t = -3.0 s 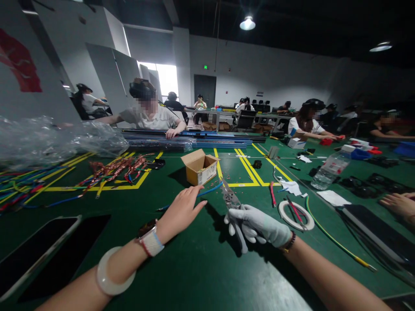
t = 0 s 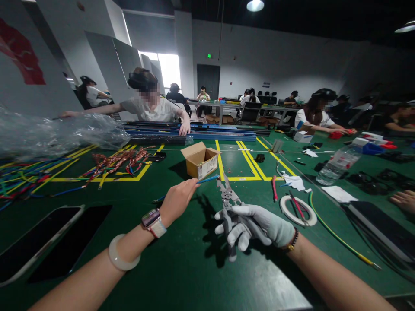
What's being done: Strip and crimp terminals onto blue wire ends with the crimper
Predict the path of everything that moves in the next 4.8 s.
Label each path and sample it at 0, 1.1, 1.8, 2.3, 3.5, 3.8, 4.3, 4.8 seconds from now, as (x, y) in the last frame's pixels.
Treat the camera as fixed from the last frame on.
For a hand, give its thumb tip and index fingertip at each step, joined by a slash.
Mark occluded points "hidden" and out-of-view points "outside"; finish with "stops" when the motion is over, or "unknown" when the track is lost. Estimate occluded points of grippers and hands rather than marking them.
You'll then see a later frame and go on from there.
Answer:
blue wire with ring terminal: (185, 187) (192, 190) (197, 193) (196, 194) (191, 195) (188, 195) (189, 197) (191, 200)
metal wire stripper crimping pliers: (230, 206) (237, 188) (235, 195) (235, 197) (236, 197) (235, 197) (234, 198) (239, 193)
left hand: (199, 186)/(199, 184) (203, 190)/(204, 189) (203, 194)/(207, 195) (203, 196)/(207, 196) (206, 197)/(206, 198) (205, 197)/(204, 198) (205, 200)/(205, 197) (209, 201)/(209, 199)
right hand: (232, 210)/(217, 220) (239, 192)/(237, 174) (240, 201)/(233, 178) (240, 201)/(230, 186) (241, 198)/(236, 192) (237, 198)/(237, 195) (235, 199)/(236, 196) (241, 192)/(233, 179)

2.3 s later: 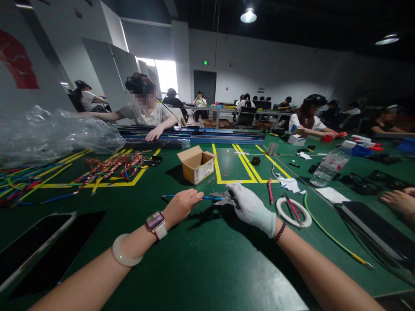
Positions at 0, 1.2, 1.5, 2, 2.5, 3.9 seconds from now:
blue wire with ring terminal: (192, 197) (188, 197) (185, 198) (187, 199) (188, 202) (185, 210)
left hand: (199, 199)/(203, 199) (203, 200)/(203, 201) (202, 201)/(201, 201) (201, 203)/(202, 200) (205, 204)/(206, 202) (206, 207)/(208, 204)
right hand: (237, 203)/(226, 188) (237, 201)/(233, 194) (233, 200)/(233, 197) (232, 202)/(233, 198) (237, 195)/(230, 181) (242, 198)/(234, 175)

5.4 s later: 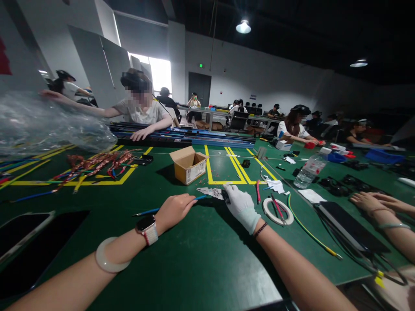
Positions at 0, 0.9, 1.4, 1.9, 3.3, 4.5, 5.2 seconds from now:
right hand: (230, 198)/(225, 187) (229, 194)/(226, 179) (229, 196)/(226, 190) (230, 198)/(224, 183) (226, 197)/(216, 185) (219, 197)/(214, 186) (228, 193)/(226, 177)

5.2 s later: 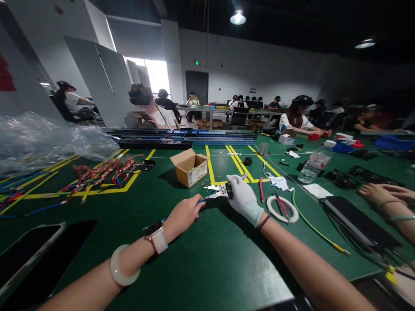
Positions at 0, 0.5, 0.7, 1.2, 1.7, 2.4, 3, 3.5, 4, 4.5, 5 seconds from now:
blue wire with ring terminal: (183, 214) (188, 217) (185, 218) (180, 226) (185, 221) (187, 207) (185, 208) (191, 206) (190, 210) (188, 207) (186, 207)
metal wire stripper crimping pliers: (226, 190) (228, 192) (227, 192) (225, 194) (230, 196) (232, 200) (228, 196) (228, 199) (227, 202) (228, 201) (228, 195)
left hand: (204, 204)/(204, 206) (212, 204)/(210, 207) (211, 204)/(211, 210) (210, 205)/(211, 211) (212, 205)/(214, 208) (208, 208)/(211, 203) (205, 207)/(205, 205) (205, 210)/(208, 210) (204, 211)/(208, 210) (202, 209)/(208, 206) (205, 209)/(208, 205)
right hand: (230, 193)/(227, 178) (234, 194)/(230, 176) (231, 194)/(229, 174) (232, 194)/(228, 181) (234, 197)/(233, 193) (240, 207)/(233, 204) (237, 196)/(230, 191) (234, 201)/(222, 186) (237, 200)/(223, 187) (235, 199)/(231, 195) (240, 196)/(229, 182)

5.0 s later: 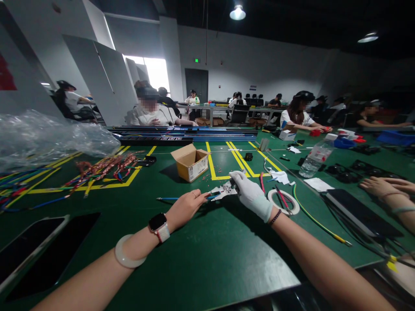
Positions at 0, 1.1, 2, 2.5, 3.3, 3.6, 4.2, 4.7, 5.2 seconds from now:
blue wire with ring terminal: (187, 200) (178, 212) (181, 207) (189, 207) stops
left hand: (206, 201)/(209, 198) (208, 199)/(210, 201) (207, 203)/(210, 204) (210, 206)/(213, 206) (211, 209)/(214, 208) stops

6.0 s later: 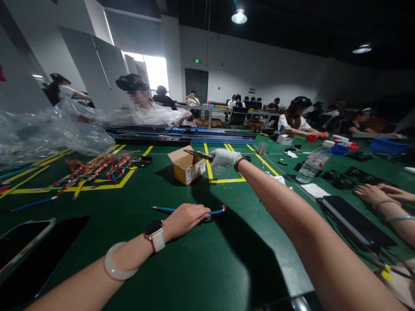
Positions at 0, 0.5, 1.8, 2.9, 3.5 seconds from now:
blue wire with ring terminal: (189, 213) (190, 213) (185, 210) (179, 228) (184, 234)
metal wire stripper crimping pliers: (205, 156) (203, 165) (239, 186) (236, 193) (236, 195)
left hand: (209, 216)/(211, 215) (210, 218)/(210, 218) (208, 209)/(208, 208) (208, 200)/(205, 206) (214, 202)/(209, 207)
right hand: (212, 162)/(213, 161) (199, 168)/(197, 173) (238, 191)/(234, 179) (241, 196)/(241, 182) (238, 198)/(241, 195)

